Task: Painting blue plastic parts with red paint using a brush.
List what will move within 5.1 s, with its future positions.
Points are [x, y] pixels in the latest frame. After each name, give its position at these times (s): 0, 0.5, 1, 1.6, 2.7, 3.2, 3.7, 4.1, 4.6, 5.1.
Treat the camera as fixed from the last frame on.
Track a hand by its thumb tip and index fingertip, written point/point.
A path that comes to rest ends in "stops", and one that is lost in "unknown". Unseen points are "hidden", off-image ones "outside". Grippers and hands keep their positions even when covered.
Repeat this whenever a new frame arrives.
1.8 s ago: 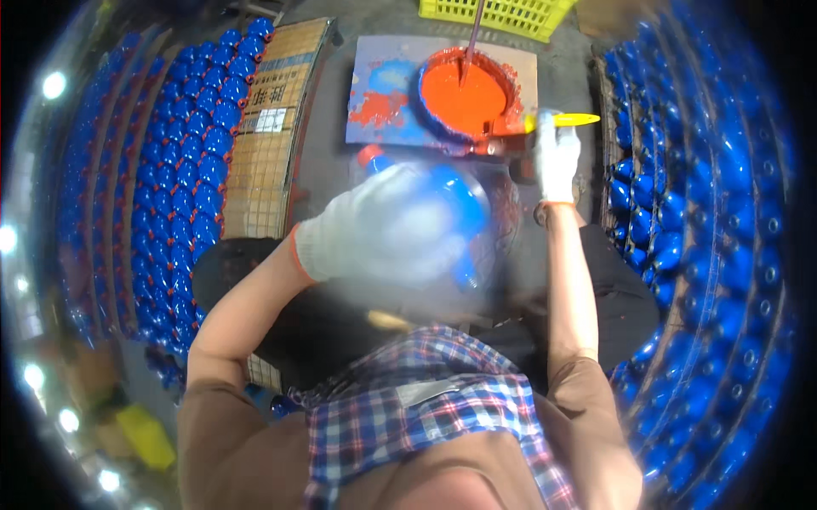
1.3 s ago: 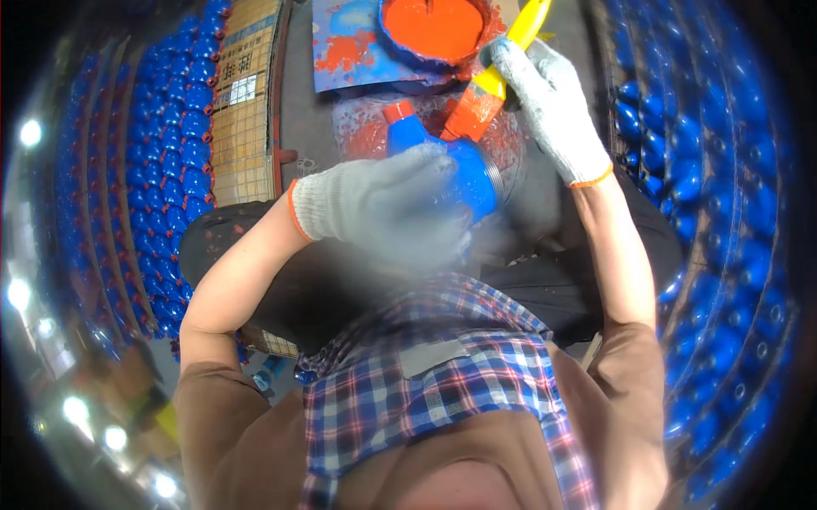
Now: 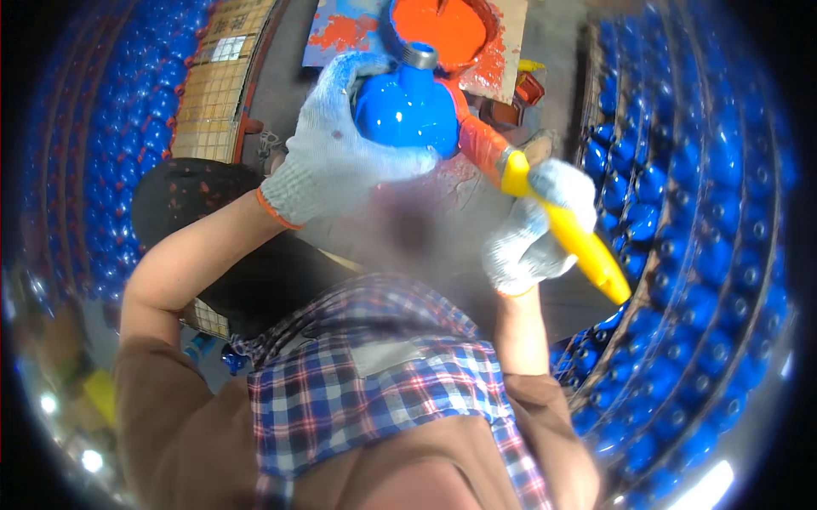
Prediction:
blue valve housing with red rims: [408, 115] [394, 118] [374, 105] [403, 116] [391, 112] [381, 109] [383, 113] [408, 144] [430, 160] [383, 172]
yellow-handled paintbrush: [536, 198] [479, 181] [528, 195] [560, 128] [526, 195] [480, 224] [561, 206] [575, 136] [499, 98] [516, 165]
left hand: [419, 150]/[391, 78] [375, 75]/[399, 76] [340, 60]/[395, 74] [423, 159]/[383, 73] [420, 146]/[367, 73] [398, 118]/[366, 77] [396, 144]/[360, 71] [410, 181]/[423, 108] [392, 178]/[437, 136] [405, 185]/[402, 143]
right hand: [522, 198]/[537, 175] [464, 209]/[473, 198] [522, 202]/[529, 190] [575, 125]/[567, 106] [512, 193]/[528, 171] [455, 231]/[464, 218] [564, 213]/[578, 198] [586, 132]/[578, 116] [490, 101]/[501, 88] [498, 162]/[502, 150]

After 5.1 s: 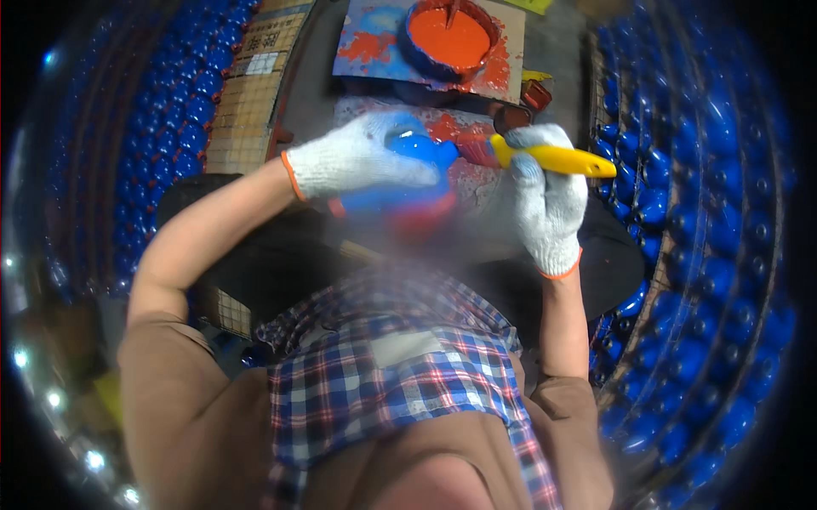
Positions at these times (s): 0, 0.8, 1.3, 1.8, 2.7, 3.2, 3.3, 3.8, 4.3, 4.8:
blue valve housing with red rims: [408, 172] [426, 167] [399, 108] [110, 137] [139, 231] [151, 242] [143, 252] [151, 263] [106, 197] [397, 60]
yellow-handled paintbrush: [530, 157] [540, 162] [561, 161] [608, 113] [550, 43] [549, 56] [547, 55] [537, 48] [508, 73] [420, 143]
left hand: [429, 182]/[426, 148] [386, 114]/[436, 127] [408, 179]/[391, 48] [80, 163]/[119, 96] [129, 255]/[146, 203] [123, 255]/[139, 226] [124, 261]/[131, 242] [153, 255]/[134, 262] [69, 214]/[117, 155] [433, 35]/[462, 55]
right hand: [514, 155]/[516, 143] [545, 177]/[550, 160] [567, 174]/[574, 157] [605, 123]/[610, 103] [548, 44]/[551, 28] [547, 56]/[550, 36] [547, 56]/[548, 34] [527, 47]/[532, 31] [502, 89]/[508, 66] [420, 150]/[430, 155]

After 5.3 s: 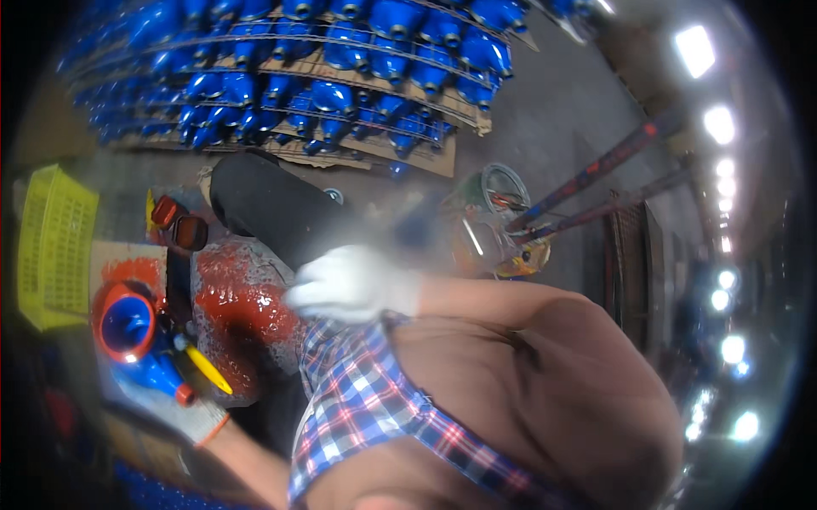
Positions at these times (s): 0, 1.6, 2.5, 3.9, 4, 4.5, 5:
blue valve housing with red rims: [138, 344] [132, 367] [153, 417] stops
flat metal file: hidden [465, 60] [147, 377] [149, 373] [152, 371] [138, 371] [144, 377]
left hand: [123, 356]/[132, 320] [122, 376]/[113, 346] [173, 400]/[137, 420] [167, 405]/[138, 424] [170, 400]/[139, 422] [162, 392]/[128, 414] [158, 397]/[137, 423]
right hand: [312, 312]/[299, 304] [493, 165]/[470, 137] [180, 369]/[157, 371] [176, 368]/[159, 368] [182, 369]/[165, 369] [165, 365]/[151, 363] [176, 368]/[158, 373]

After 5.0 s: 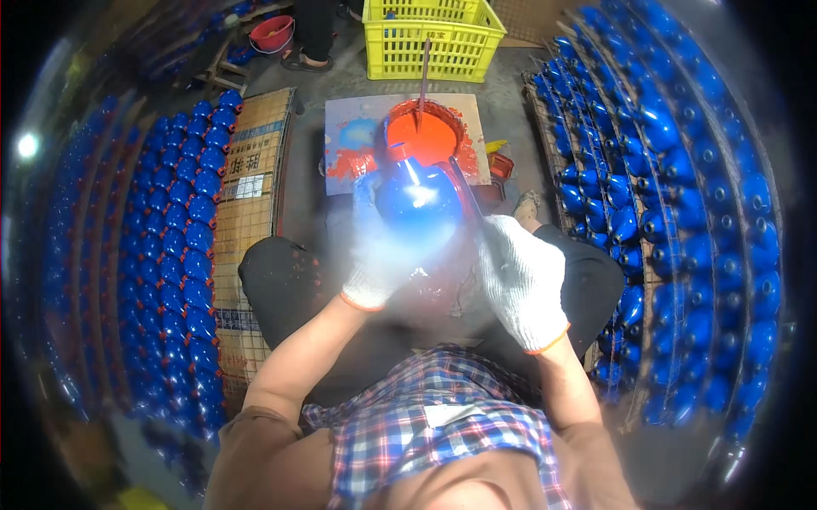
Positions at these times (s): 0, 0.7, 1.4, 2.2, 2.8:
blue valve housing with red rims: [416, 200] [413, 195] [413, 202] [390, 178] [427, 199]
flat metal file: [472, 207] [475, 208] [475, 223] [516, 268] [490, 221]
left hand: [447, 216]/[403, 178] [443, 218]/[399, 170] [444, 220]/[394, 177] [433, 206]/[386, 166] [455, 236]/[407, 176]
right hand: [487, 244]/[487, 228] [490, 245]/[492, 230] [481, 247]/[485, 247] [502, 262]/[506, 254] [500, 257]/[504, 240]

